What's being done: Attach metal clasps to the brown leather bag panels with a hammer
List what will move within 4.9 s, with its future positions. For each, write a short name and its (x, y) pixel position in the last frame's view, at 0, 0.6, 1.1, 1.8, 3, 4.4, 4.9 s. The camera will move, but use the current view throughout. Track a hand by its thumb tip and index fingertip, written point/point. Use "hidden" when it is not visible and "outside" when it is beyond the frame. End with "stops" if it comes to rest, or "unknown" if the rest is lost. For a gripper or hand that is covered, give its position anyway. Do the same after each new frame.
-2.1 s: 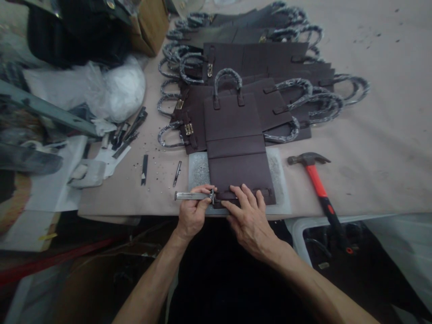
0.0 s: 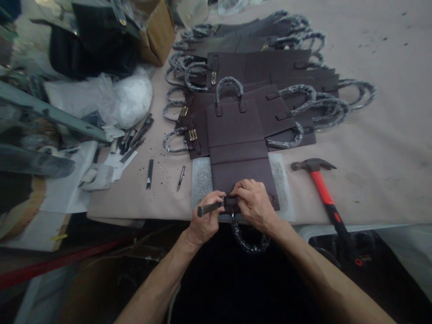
red and black claw hammer: (327, 199) (327, 199) (327, 199) (327, 199) (304, 236) (336, 203) (336, 203)
silver two-pronged punch: (211, 207) (206, 215) (206, 214) (215, 205) (224, 199) (220, 203) (193, 194)
left hand: (219, 205)/(223, 202) (216, 209)/(219, 207) (217, 208)/(219, 205) (221, 204)/(224, 203) (224, 203)/(229, 202) (225, 205)/(227, 201) (210, 197)/(210, 194)
right hand: (241, 196)/(230, 196) (228, 191)/(232, 192) (226, 191)/(229, 189) (267, 179)/(268, 177) (303, 252)/(310, 257) (270, 202)/(266, 189) (273, 205)/(266, 192)

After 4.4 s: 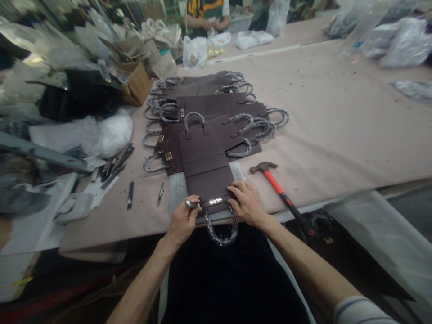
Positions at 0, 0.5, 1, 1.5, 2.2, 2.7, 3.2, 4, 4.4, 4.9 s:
silver two-pronged punch: (193, 205) (170, 200) (202, 191) (202, 190) (214, 194) (217, 197) (219, 197) (220, 199) (222, 197) (224, 197)
left hand: (198, 206)/(199, 202) (184, 201)/(185, 200) (212, 195)/(213, 193) (212, 194)/(212, 193) (221, 198)/(222, 195) (224, 199)/(225, 197) stops
right hand: (232, 198)/(229, 188) (236, 200)/(229, 190) (230, 202)/(224, 190) (238, 211)/(227, 208) (240, 212)/(225, 207) (240, 212)/(226, 207) (241, 213)/(226, 207) (238, 209)/(227, 206) (238, 208)/(228, 205) (273, 190)/(273, 182)

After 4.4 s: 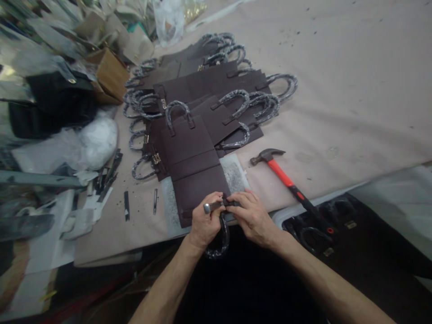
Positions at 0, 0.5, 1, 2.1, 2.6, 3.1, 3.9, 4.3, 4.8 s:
red and black claw hammer: (288, 184) (288, 184) (289, 210) (299, 216) (276, 182) stops
silver two-pronged punch: (214, 206) (217, 204) (222, 201) (220, 202) (220, 201) (164, 184) (134, 215) stops
left hand: (219, 204)/(223, 202) (221, 204)/(224, 201) (223, 205)/(226, 204) (222, 204)/(226, 204) (222, 205)/(225, 200) (176, 183)/(181, 182) (185, 216)/(187, 215) (189, 218)/(193, 218) (177, 226)/(189, 225)
right hand: (237, 212)/(224, 210) (278, 184)/(278, 173) (275, 196)/(280, 205) (277, 217)/(299, 229) (250, 189)/(247, 178) (231, 208)/(221, 199) (224, 204)/(220, 205) (223, 208)/(219, 206) (226, 210)/(222, 213)

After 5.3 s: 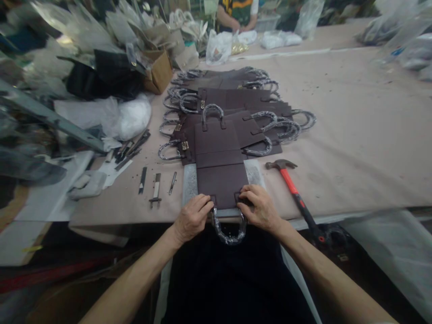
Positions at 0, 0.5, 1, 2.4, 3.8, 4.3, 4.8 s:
flat black metal punch: (142, 180) (142, 180) (142, 177) (207, 189) stops
left hand: (203, 209)/(215, 203) (169, 187)/(174, 184) (144, 183)/(141, 182) (216, 193)/(211, 190) stops
right hand: (239, 202)/(240, 200) (233, 196)/(238, 195) (234, 194)/(238, 196) (237, 194)/(239, 196) (235, 200)/(226, 199) (233, 201)/(220, 198) (233, 202)/(220, 198)

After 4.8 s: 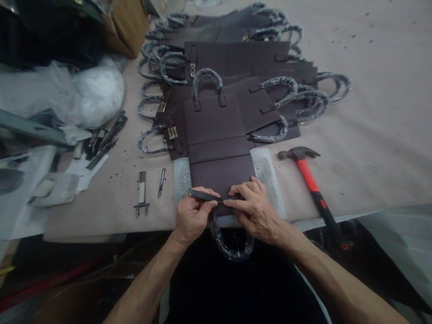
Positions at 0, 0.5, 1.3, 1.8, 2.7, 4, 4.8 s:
flat black metal punch: (205, 195) (206, 198) (208, 202) (209, 207) (207, 202) (209, 199) (212, 198)
left hand: (214, 200)/(211, 196) (216, 201)/(212, 197) (217, 203)/(215, 202) (219, 207)/(216, 206) (216, 204)/(213, 202) (217, 202)/(217, 201) (219, 201)/(220, 200)
right hand: (239, 209)/(221, 205) (247, 202)/(240, 203) stops

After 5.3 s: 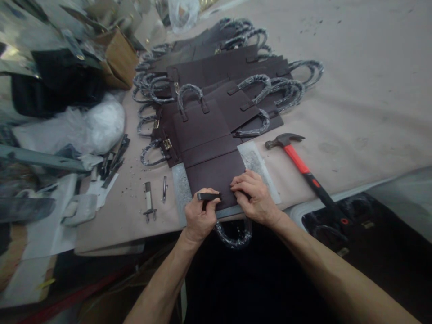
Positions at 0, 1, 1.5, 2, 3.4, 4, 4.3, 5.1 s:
red and black claw hammer: (305, 170) (306, 172) (304, 175) (303, 175) hidden (304, 206) (324, 213) (308, 170)
flat black metal punch: (209, 196) (212, 195) (211, 198) (204, 196) (214, 195) (217, 193) stops
right hand: (238, 191)/(233, 194) (303, 183)/(307, 172) (304, 183)/(308, 178) (302, 183)/(308, 177) unknown

